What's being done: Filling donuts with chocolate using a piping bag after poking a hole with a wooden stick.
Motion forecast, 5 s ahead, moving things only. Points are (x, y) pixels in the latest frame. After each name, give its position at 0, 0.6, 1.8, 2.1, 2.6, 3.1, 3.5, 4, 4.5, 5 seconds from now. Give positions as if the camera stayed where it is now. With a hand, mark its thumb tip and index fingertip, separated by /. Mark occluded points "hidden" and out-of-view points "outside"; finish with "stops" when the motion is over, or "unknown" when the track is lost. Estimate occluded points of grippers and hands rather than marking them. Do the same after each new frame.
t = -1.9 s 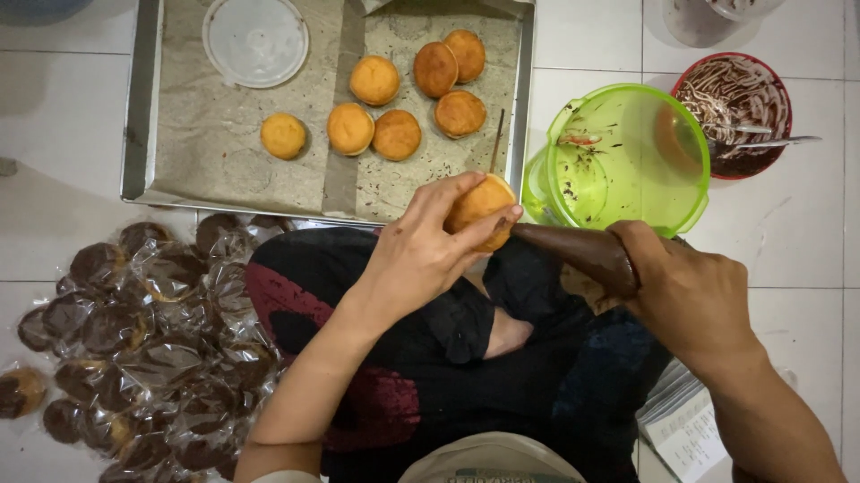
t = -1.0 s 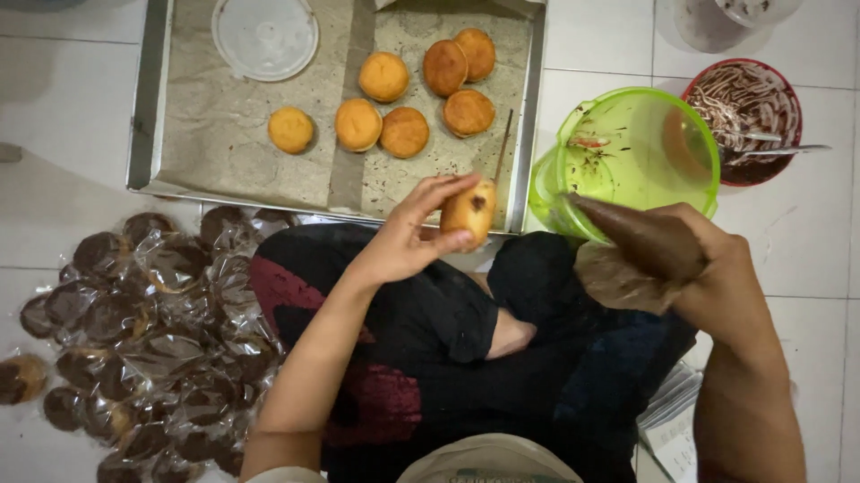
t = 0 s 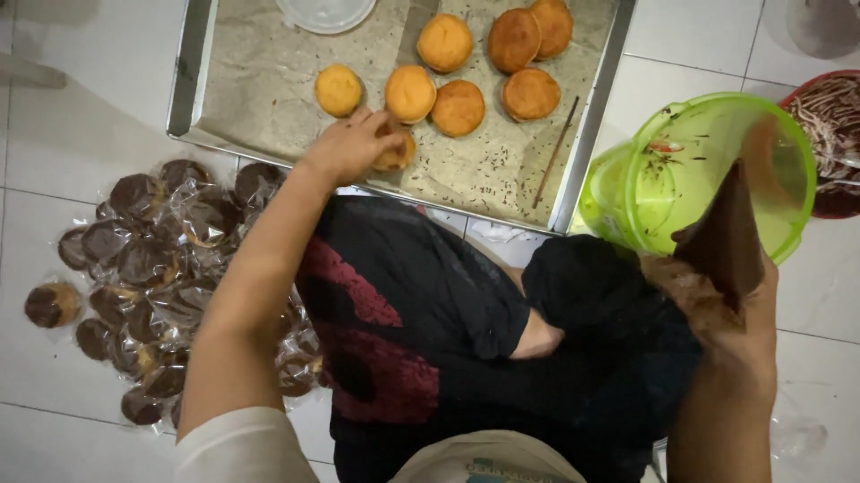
chocolate-filled piping bag: (726, 239) (686, 255) (591, 294) (588, 290) (574, 277) (575, 273) (583, 275) (593, 276) (604, 278) (611, 281)
golden donut with pale rim: (410, 94) (426, 70) (493, 231) (491, 227) (499, 222) (502, 230) (499, 230) (511, 237) stops
left hand: (374, 161)/(400, 146) (445, 82)/(421, 43) (502, 208)/(518, 192) (522, 229)/(523, 195) (546, 247)/(504, 187) (540, 226)/(521, 202) (537, 225)/(518, 202) (536, 285)/(535, 194) (523, 278)/(534, 215) (524, 281)/(536, 212)
right hand: (686, 286)/(722, 171) (703, 222)/(633, 237) (586, 328)/(588, 281) (603, 335)/(595, 282) (584, 306)/(597, 264) (603, 306)/(608, 269) (614, 313)/(619, 275) (627, 303)/(628, 266) (632, 311)/(652, 273) (640, 312)/(661, 273)

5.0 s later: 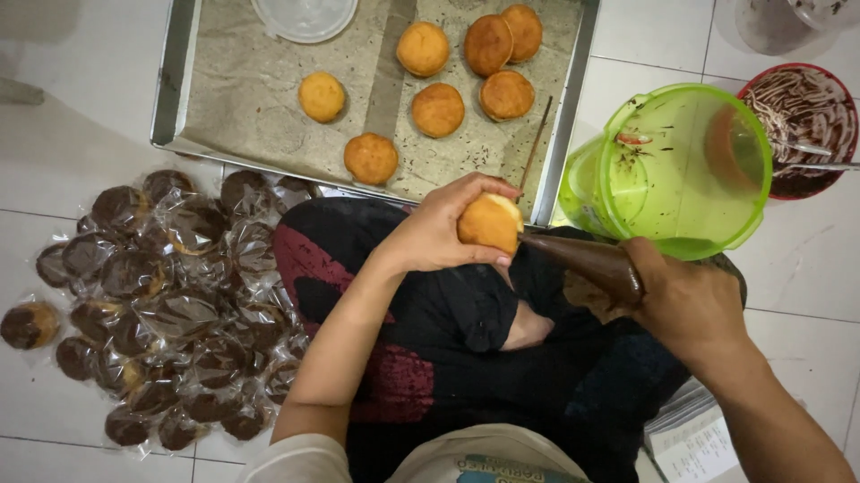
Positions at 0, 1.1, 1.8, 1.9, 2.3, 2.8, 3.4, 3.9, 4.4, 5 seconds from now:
chocolate-filled piping bag: (591, 266) (684, 241) (685, 236) (681, 234) (673, 232) (671, 244) (655, 255) (581, 241) (576, 251) (580, 255)
golden donut with pale rim: (490, 225) (471, 216) (301, 139) (301, 140) (325, 152) stops
golden-brown donut: (438, 110) (438, 110) (438, 110) (438, 110) (438, 110) (438, 110) (442, 106) (491, 133) (486, 176) (487, 181)
small yellow donut: (321, 97) (321, 97) (321, 97) (321, 97) (321, 97) (322, 96) (300, 68) stops
left hand: (508, 265)/(515, 198) (491, 242)/(481, 186) (317, 155)/(309, 118) (312, 162)/(319, 121) (315, 147)/(347, 126) (337, 91)/(310, 63) (459, 133)/(435, 82) (462, 108)/(490, 107) (484, 212)/(487, 127) (467, 203)/(486, 143)
right hand: (620, 294)/(637, 255) (691, 201)/(610, 225) (666, 244)/(662, 210) (670, 230)/(658, 191) (646, 250)/(651, 230) (678, 217)/(620, 230) (659, 235)/(638, 249) (580, 285)/(584, 239) (555, 283)/(569, 244) (562, 291)/(576, 253)

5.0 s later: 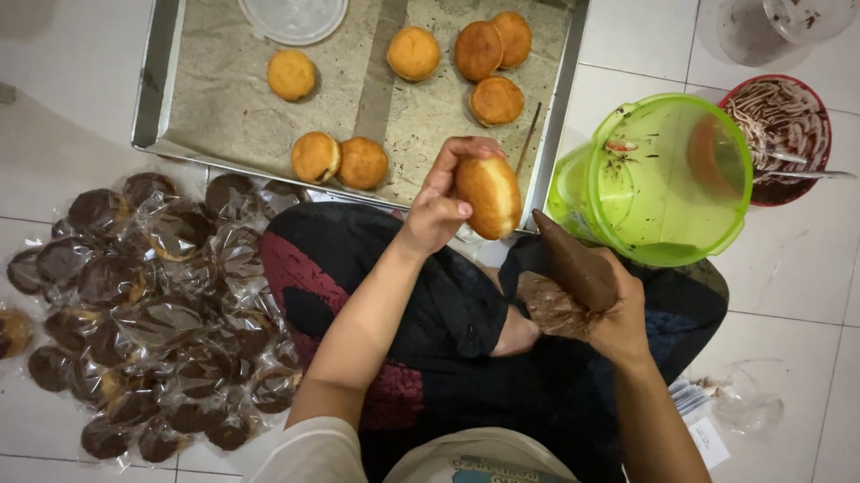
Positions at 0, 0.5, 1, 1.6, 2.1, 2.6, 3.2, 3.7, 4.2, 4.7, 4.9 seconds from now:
left hand: (465, 214)/(483, 154) (462, 209)/(478, 152) (492, 225)/(504, 167) (518, 227)/(520, 178) (518, 228)/(519, 177) (519, 230)/(522, 180) (482, 187)/(480, 133) (488, 195)/(487, 139) (520, 224)/(512, 159) (522, 226)/(516, 166) (519, 219)/(515, 164)
right hand: (558, 301)/(571, 263) (551, 302)/(561, 265) (581, 308)/(575, 260) (596, 308)/(595, 261) (588, 302)/(588, 265) (584, 303)/(591, 284) (583, 290)/(593, 260) (581, 292)/(586, 261) (595, 297)/(609, 271) (601, 291)/(610, 273) (604, 288)/(612, 269)

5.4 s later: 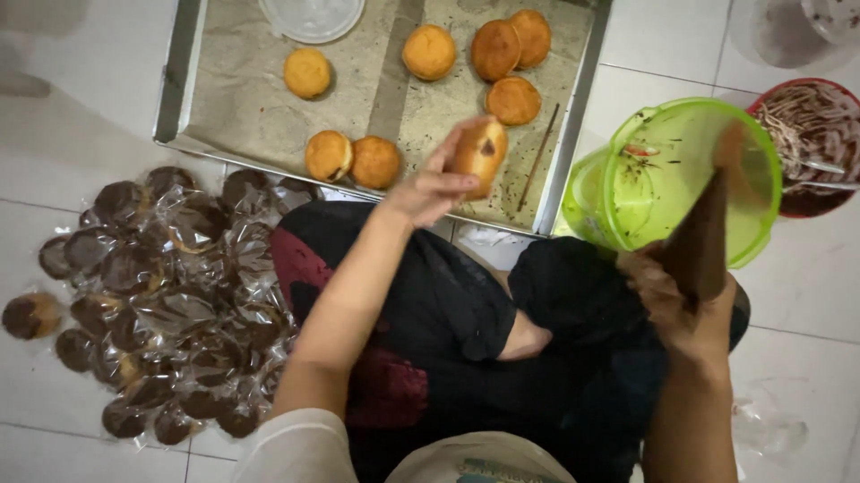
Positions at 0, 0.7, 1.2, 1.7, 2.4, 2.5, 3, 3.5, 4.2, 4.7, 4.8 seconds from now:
chocolate-filled piping bag: (696, 244) (695, 245) (617, 254) (574, 261) (560, 268) stops
golden-brown donut: (478, 158) (393, 116) (352, 96) stops
golden donut: (429, 52) (429, 52) (489, 78) (536, 161) (503, 191) (500, 188) (491, 191) (501, 194) (505, 189) stops
left hand: (473, 182)/(486, 123) (394, 100)/(401, 36) (486, 98)/(501, 46) (526, 139)/(556, 125) (525, 200)/(515, 144) (519, 191)/(515, 146) (508, 234)/(505, 146) (514, 240)/(517, 146) (531, 242)/(500, 135) (528, 242)/(498, 136) (526, 235)/(498, 136)
right hand: (664, 269)/(659, 253) (629, 262)/(647, 254) (577, 302)/(600, 241) (573, 294)/(573, 265) (568, 302)/(576, 258) (565, 306)/(567, 269) (566, 308)/(565, 305) (560, 306)/(563, 311) stops

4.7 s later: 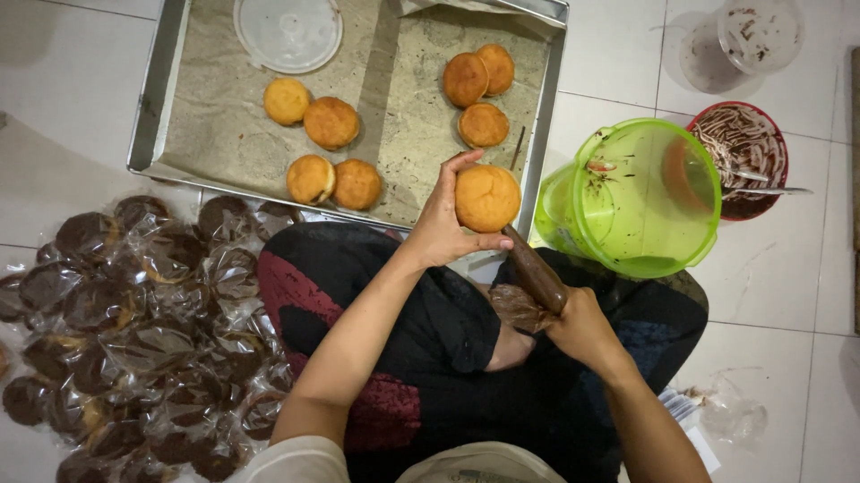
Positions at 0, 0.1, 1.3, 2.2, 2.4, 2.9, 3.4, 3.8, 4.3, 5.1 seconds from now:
chocolate-filled piping bag: (536, 272) (536, 272) (530, 269) (585, 259) (587, 257) (597, 258) (564, 282) (563, 310) (562, 311) (549, 307)
golden donut: (488, 197) (486, 196) (476, 188) (386, 138) stops
darker brown donut: (466, 79) (466, 79) (466, 79) (466, 79) (466, 79) (477, 68) (508, 172) (518, 215) (530, 226) (530, 248)
left hand: (510, 250)/(476, 154) (508, 243)/(475, 154) (480, 196)/(464, 158) (402, 127)/(395, 114) (414, 100)/(412, 71) (495, 87)/(476, 48) (490, 140)/(515, 134) (498, 193)/(506, 171) (535, 236)/(522, 187) (547, 272)/(543, 215)
right hand: (545, 311)/(549, 317) (546, 310)/(550, 317) (542, 304)/(548, 311) (557, 298)/(558, 286) (553, 288)/(554, 272) (569, 279)/(571, 252) (546, 317)/(543, 291) (549, 356)/(547, 323) (545, 357)/(547, 317) (571, 357)/(561, 346)

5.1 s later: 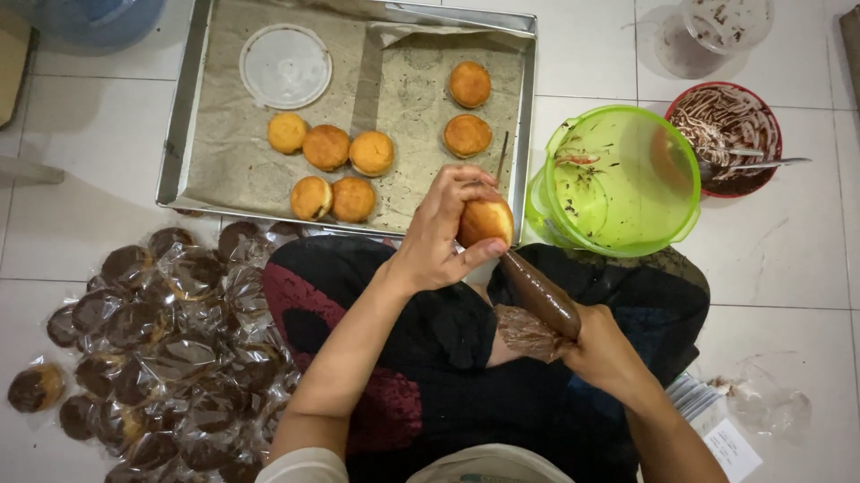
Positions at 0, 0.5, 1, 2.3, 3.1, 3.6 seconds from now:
darker brown donut: (485, 224) (484, 223) (483, 223) (465, 211) (464, 210) (473, 216)
left hand: (504, 244)/(495, 194) (503, 244)/(493, 195) (502, 242)/(494, 195) (444, 184)/(459, 174) (475, 210)/(460, 173) (502, 239)/(484, 193)
right hand: (567, 342)/(555, 332) (558, 339)/(552, 333) (559, 341)/(552, 333) (552, 327)/(557, 332) (555, 329)/(557, 330) (562, 331)/(573, 328)

